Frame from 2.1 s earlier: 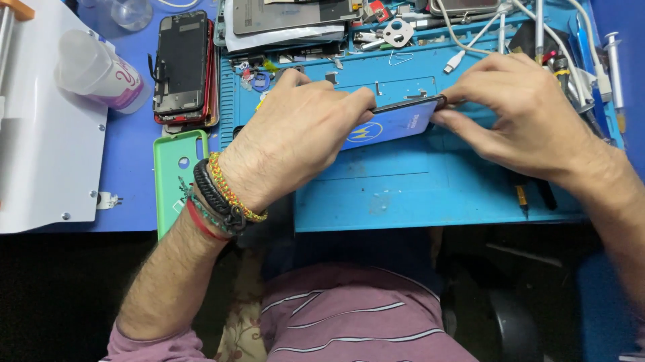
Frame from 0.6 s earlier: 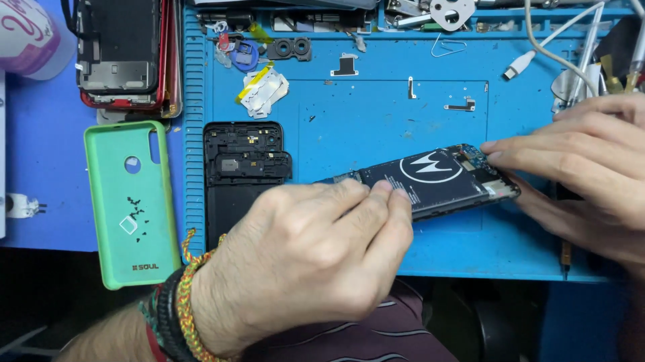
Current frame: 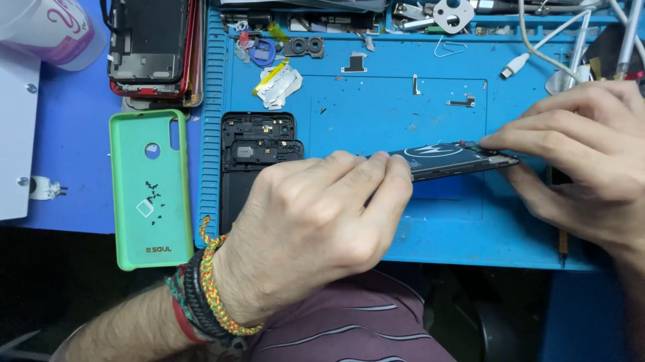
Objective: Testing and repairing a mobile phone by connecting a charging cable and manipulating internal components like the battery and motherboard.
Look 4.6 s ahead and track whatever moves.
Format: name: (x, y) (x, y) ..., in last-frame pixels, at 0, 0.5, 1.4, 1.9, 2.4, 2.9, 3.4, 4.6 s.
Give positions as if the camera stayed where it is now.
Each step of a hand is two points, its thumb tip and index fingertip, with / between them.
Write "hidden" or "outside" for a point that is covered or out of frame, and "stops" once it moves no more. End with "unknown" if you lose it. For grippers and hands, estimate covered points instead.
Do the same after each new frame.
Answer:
opened Motorola phone: (421, 164) (424, 153) (413, 139) (406, 135) (402, 131) (401, 134) (400, 135) (425, 135)
left hand: (382, 160)/(389, 166) (358, 146)/(386, 146) (376, 124)/(384, 125) (378, 115)/(399, 116) (374, 97)/(397, 105) (374, 97)/(399, 105) (382, 99)/(398, 104) (427, 127)/(421, 117)
right hand: (508, 150)/(487, 138) (493, 144)/(487, 136) (486, 134)/(498, 129) (488, 126)/(499, 125) (484, 128)/(503, 129) (484, 137)/(495, 131) (484, 140)/(494, 132) (489, 144)/(494, 132)

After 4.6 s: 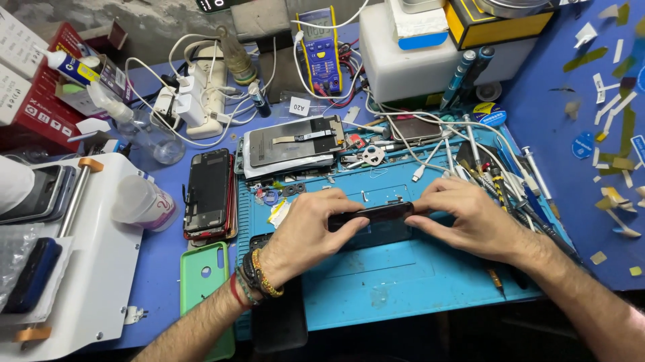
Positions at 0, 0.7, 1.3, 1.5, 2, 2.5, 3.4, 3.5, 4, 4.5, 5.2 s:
opened Motorola phone: (371, 224) (372, 225) (372, 227) (372, 227) (373, 227) (387, 244) (365, 259) (364, 259) (367, 263) (373, 261) (374, 261)
black Motorola battery: hidden hidden hidden hidden hidden (391, 238) (375, 252) (373, 253) (381, 254) (388, 254) (398, 250)
left hand: (367, 220)/(365, 215) (367, 220)/(366, 214) (367, 221)/(366, 217) (366, 222)/(366, 218) (367, 224)/(366, 219) (368, 252)/(364, 262) (382, 287)/(380, 283) (377, 291)/(377, 290) (379, 299)/(342, 250) (385, 294)/(351, 257) (397, 286)/(362, 250)
right hand: (411, 221)/(412, 214) (417, 225)/(416, 215) (417, 226)/(416, 216) (417, 228)/(415, 216) (415, 228)/(415, 218) (423, 236)/(421, 231) (428, 239)/(413, 238) (427, 241)/(413, 239) (420, 300)/(402, 242) (415, 297)/(400, 255) (431, 282)/(408, 261)

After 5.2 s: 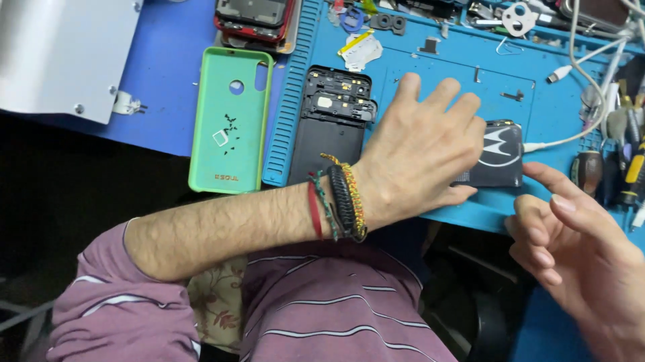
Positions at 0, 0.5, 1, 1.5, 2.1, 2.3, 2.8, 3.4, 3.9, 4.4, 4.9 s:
opened Motorola phone: (459, 156) (450, 160) (450, 160) (457, 156) (459, 152) (460, 152) (466, 152) (478, 149) (470, 160) (455, 175) (442, 178)
black Motorola battery: (489, 155) (345, 163) (319, 171) stops
white charging cable: (599, 113) (599, 113) (599, 113) (629, 121) (623, 120) (620, 118) (613, 119) (619, 124) (596, 141) stops
left hand: (474, 192)/(461, 137) (338, 205)/(329, 132) (308, 207)/(319, 134) (485, 219)/(544, 146) (497, 171)/(533, 143) (503, 163)/(531, 142) (508, 163)/(533, 141) (498, 181)/(553, 130) (439, 200)/(493, 106) (404, 202)/(469, 127) (496, 207)/(518, 190)
right hand: (557, 203)/(523, 170) (541, 207)/(525, 188) (593, 167)/(596, 147) (552, 150)/(553, 138) (588, 143)/(564, 141) (594, 142)/(562, 138) (591, 138)/(570, 133) (619, 141)/(605, 144) (588, 174)/(598, 166) (564, 212)/(569, 201) (537, 186)/(540, 172)

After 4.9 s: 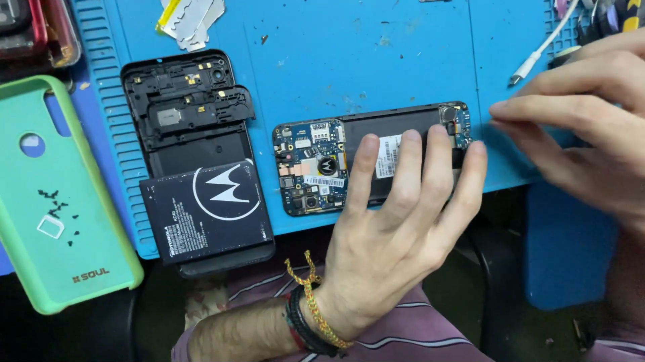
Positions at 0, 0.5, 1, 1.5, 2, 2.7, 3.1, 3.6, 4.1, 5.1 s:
left hand: (450, 180)/(472, 145) (446, 178)/(462, 146) (442, 183)/(461, 146) (433, 183)/(455, 145) (433, 187)/(455, 151) (433, 191)/(460, 155) (439, 185)/(445, 163) (442, 190)/(450, 167) (440, 197)/(452, 167) (459, 209)/(453, 168)
right hand: (497, 119)/(496, 100) (493, 151)/(454, 105) (498, 152)/(455, 110) (496, 143)/(464, 116) (504, 140)/(469, 122) (494, 150)/(478, 127) (480, 144)/(481, 120) (466, 152)/(478, 137) (470, 141)/(484, 138) (490, 139)/(500, 165)

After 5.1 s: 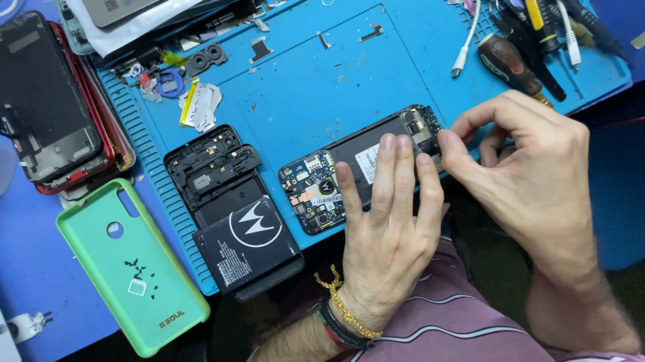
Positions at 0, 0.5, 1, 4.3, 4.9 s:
black Motorola battery: (246, 243) (246, 243) (246, 243) (139, 268) (232, 236)
left hand: (443, 190)/(426, 158) (424, 188)/(428, 157) (455, 201)/(429, 156) (151, 308)/(21, 261) (239, 276)/(183, 209)

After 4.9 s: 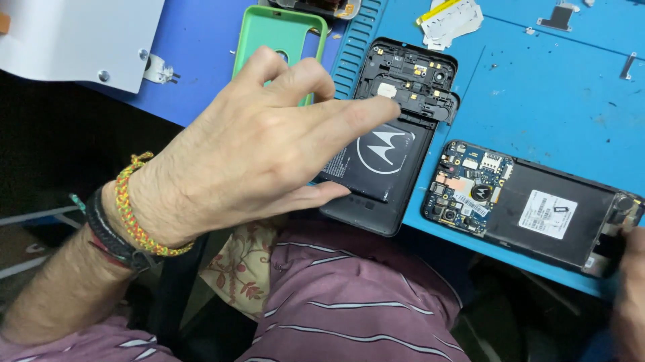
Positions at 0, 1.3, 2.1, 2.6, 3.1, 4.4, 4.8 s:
opened Motorola phone: (532, 209) (532, 209) (532, 209) (532, 209) (532, 209) (520, 205) (517, 205)
black plastic speaker cover: (415, 100) (422, 100) (417, 76) (413, 57) (428, 82) (424, 91) (424, 91)
left hand: (339, 193)/(385, 107) (399, 106)/(381, 66) unknown
right hand: (635, 234)/(621, 221) (633, 226)/(605, 246) (632, 229)/(603, 242) (630, 228)/(605, 228) (633, 228)/outside outside outside

